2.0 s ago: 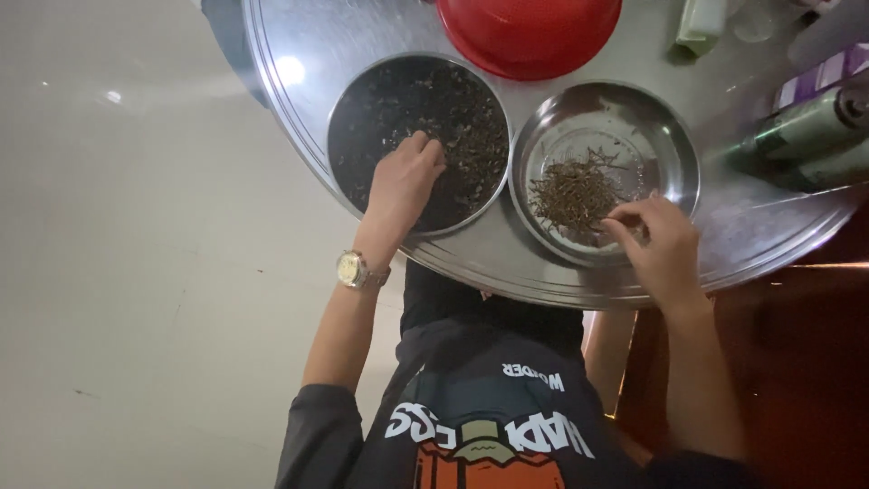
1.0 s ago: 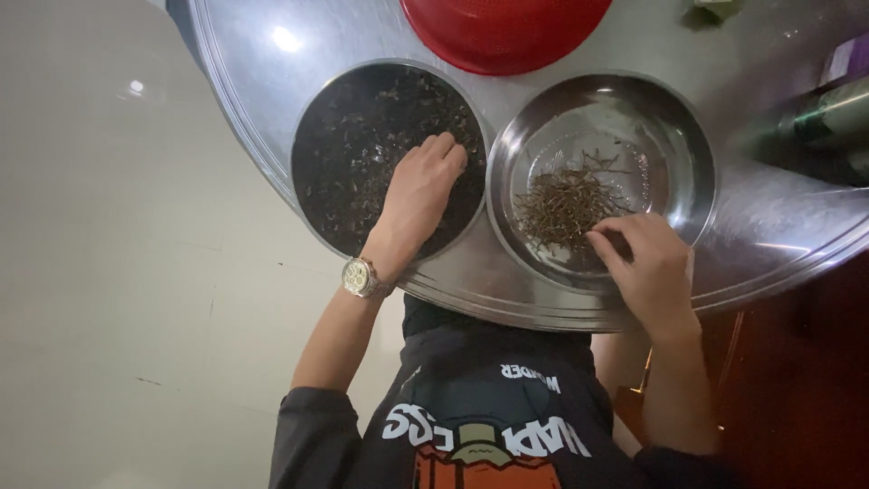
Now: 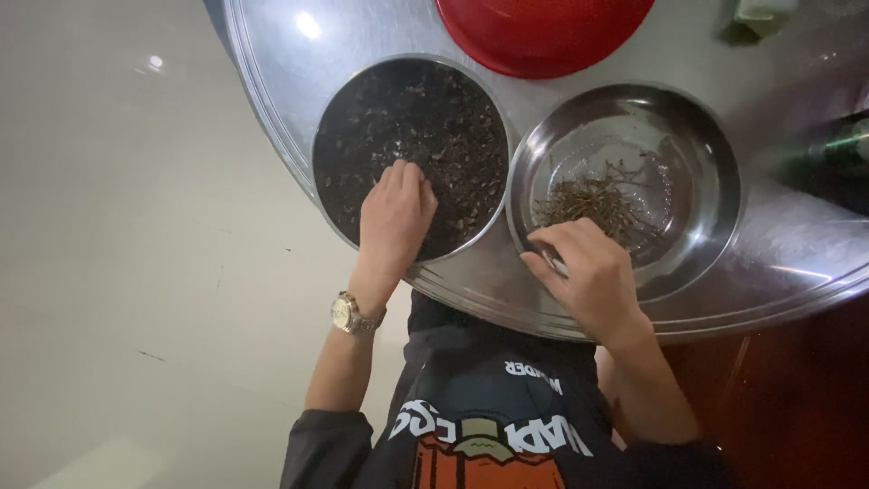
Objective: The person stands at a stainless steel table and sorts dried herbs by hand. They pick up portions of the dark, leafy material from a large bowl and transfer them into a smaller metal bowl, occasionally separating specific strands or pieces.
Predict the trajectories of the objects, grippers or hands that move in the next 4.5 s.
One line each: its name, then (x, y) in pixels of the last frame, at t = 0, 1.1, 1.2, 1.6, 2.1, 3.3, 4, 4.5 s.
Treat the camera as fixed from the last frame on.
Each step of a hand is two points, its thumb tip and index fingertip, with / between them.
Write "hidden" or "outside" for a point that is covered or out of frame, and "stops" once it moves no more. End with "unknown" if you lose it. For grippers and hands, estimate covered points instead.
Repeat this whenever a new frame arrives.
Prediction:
left hand: (423, 187)/(418, 186) (577, 251)/(581, 246) (536, 245)/(546, 229) (494, 190)/(497, 167) (479, 208)/(485, 180) (434, 100)/(417, 81) (484, 128)/(480, 103) (479, 167)/(488, 134)
right hand: (521, 250)/(528, 241) (579, 248)/(592, 249) (580, 246)/(591, 247) (595, 247)/(606, 247) (614, 243)/(624, 240) (595, 250)/(601, 252) stops

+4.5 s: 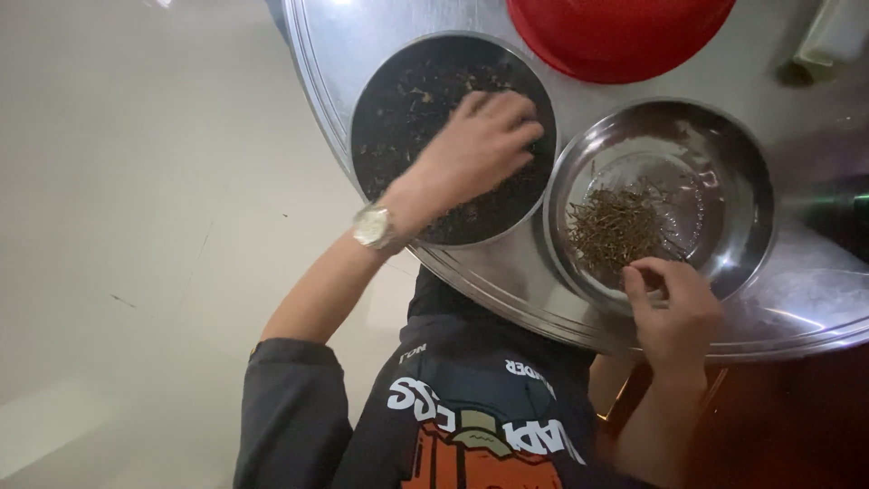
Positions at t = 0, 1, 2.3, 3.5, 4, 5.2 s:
left hand: (527, 163)/(541, 131) (427, 195)/(420, 171) (433, 194)/(434, 176) (425, 185)/(427, 182) (469, 213)/(468, 212) (422, 205)/(434, 195)
right hand: (629, 267)/(634, 268) (620, 270)/(626, 270) (601, 265)/(610, 267) (590, 257)/(600, 258) (527, 246)/(537, 243) (519, 206)/(521, 201)

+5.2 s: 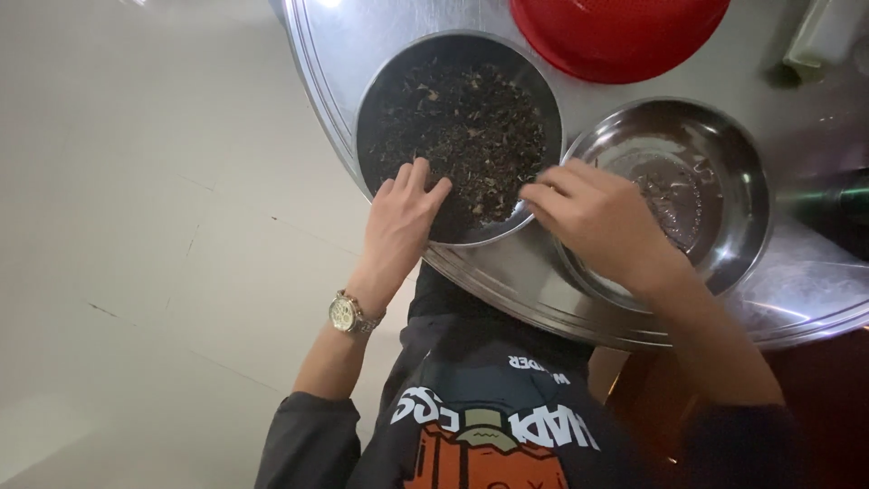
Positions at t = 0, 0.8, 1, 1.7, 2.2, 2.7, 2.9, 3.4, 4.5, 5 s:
small dried herb sprig: hidden hidden hidden (464, 173) (477, 195) (473, 195) (473, 196) (503, 202) (629, 257) hidden
left hand: (427, 202)/(439, 192) (435, 193)/(431, 188) (441, 190)/(439, 191) (444, 184)/(447, 172) (476, 206)/(476, 192) (470, 205)/(470, 185) (474, 206)/(474, 191) (498, 208)/(503, 200) (454, 213)/(445, 142) (437, 184)/(442, 175)
right hand: (528, 201)/(529, 196) (483, 171)/(474, 170) (482, 168)/(473, 167) (474, 174)/(473, 162) (484, 193)/(469, 178) (478, 200)/(465, 184) (477, 201)/(466, 190) (512, 204)/(502, 198) (632, 266)/(633, 256) (485, 153)/(489, 143)

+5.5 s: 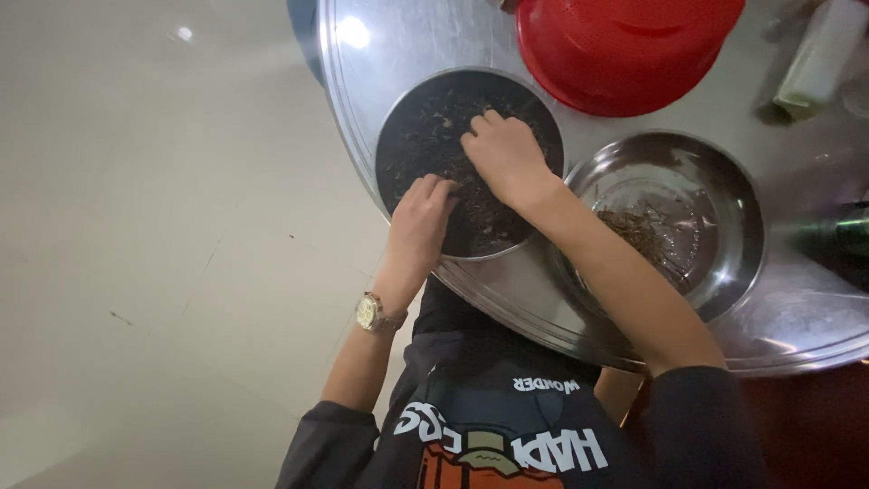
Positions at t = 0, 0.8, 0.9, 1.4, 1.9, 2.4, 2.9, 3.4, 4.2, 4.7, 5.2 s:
small dried herb sprig: hidden hidden hidden hidden hidden hidden hidden hidden (486, 198) (517, 210) (680, 266)
left hand: (453, 200)/(454, 191) (457, 185)/(463, 170) (457, 184)/(462, 167) (449, 210)/(444, 199) (444, 197)/(444, 193) (435, 191)/(441, 182) (440, 187)/(439, 184) (451, 192)/(451, 187) (480, 203)/(485, 198) (509, 221)/(511, 217) (656, 273)/(670, 263)
right hand: (484, 153)/(477, 148) (489, 161)/(484, 152) (493, 158)/(486, 149) (495, 179)/(490, 171) (478, 185)/(477, 188) (477, 191)/(476, 189) (478, 192)/(475, 188) (491, 192)/(482, 188) (489, 198)/(486, 194) (522, 211)/(522, 208) (685, 272)/(682, 274)

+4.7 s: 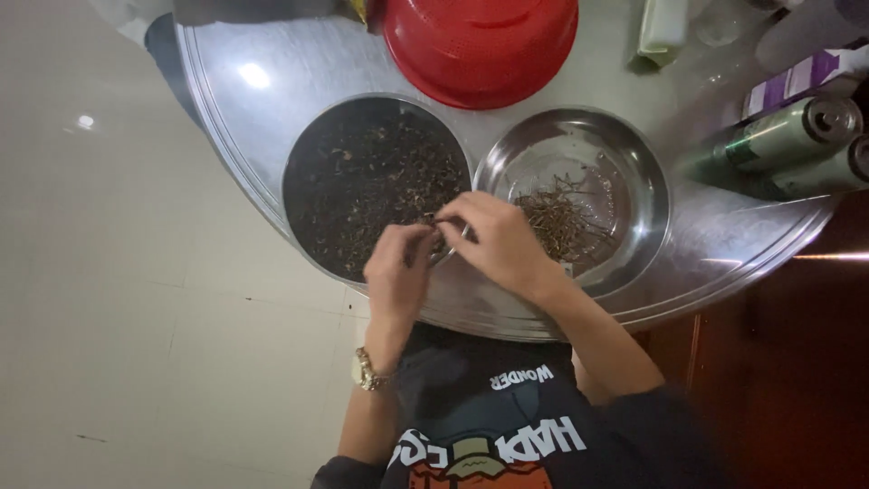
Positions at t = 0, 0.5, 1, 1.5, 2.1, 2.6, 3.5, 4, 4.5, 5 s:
small dried herb sprig: (433, 223) (597, 231) (600, 245) hidden hidden hidden hidden hidden hidden hidden
left hand: (431, 235)/(431, 231) (577, 244)/(586, 232) (592, 263)/(607, 250) (494, 255)/(513, 233) (445, 318)/(444, 302) (451, 310)/(442, 311) (381, 224)/(374, 224) (375, 216)/(372, 218) (376, 210)/(379, 199) (375, 219)/(370, 211)
right hand: (437, 224)/(437, 220) (604, 235)/(604, 237) (585, 256)/(584, 261) (506, 261)/(496, 240) (554, 249)/(559, 265) (547, 258)/(553, 267) (536, 259)/(537, 269) (539, 261)/(538, 275) (539, 263)/(541, 276) (525, 259)/(526, 272)

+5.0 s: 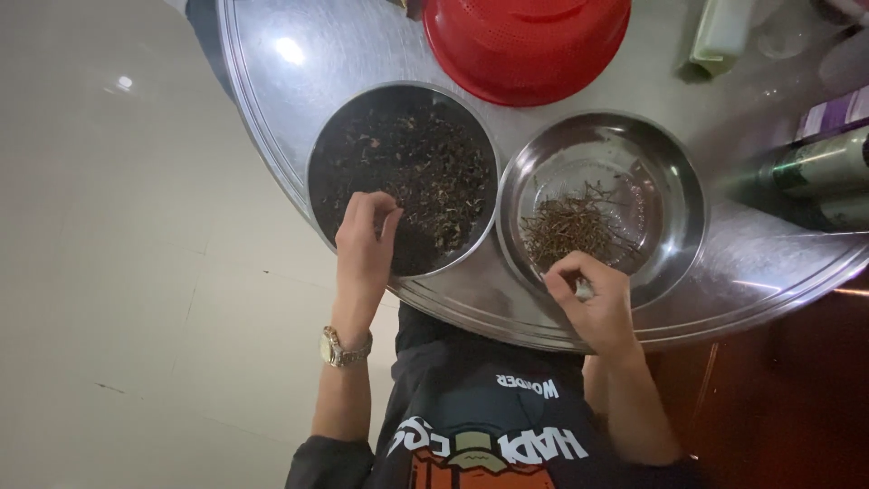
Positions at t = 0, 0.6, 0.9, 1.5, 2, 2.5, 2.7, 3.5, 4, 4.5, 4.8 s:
small dried herb sprig: (401, 208) (524, 257) (529, 263) (590, 252) hidden hidden hidden hidden hidden hidden hidden
left hand: (397, 211)/(394, 203) (518, 260)/(524, 260) (525, 264)/(526, 257) (375, 196)/(378, 190) (419, 227)/(415, 218) (418, 231)/(420, 220) (417, 232)/(422, 217) (406, 216)/(404, 212) (417, 246)/(415, 235) (420, 235)/(410, 229) (427, 233)/(415, 226)
right hand: (547, 267)/(546, 280) (523, 262)/(517, 252) (520, 266)/(526, 265) (592, 249)/(595, 260) (561, 247)/(574, 255) (465, 209)/(465, 196) (443, 211)/(444, 193) (451, 199)/(443, 187) (460, 233)/(461, 220) (515, 284)/(513, 270) (520, 284)/(518, 277)

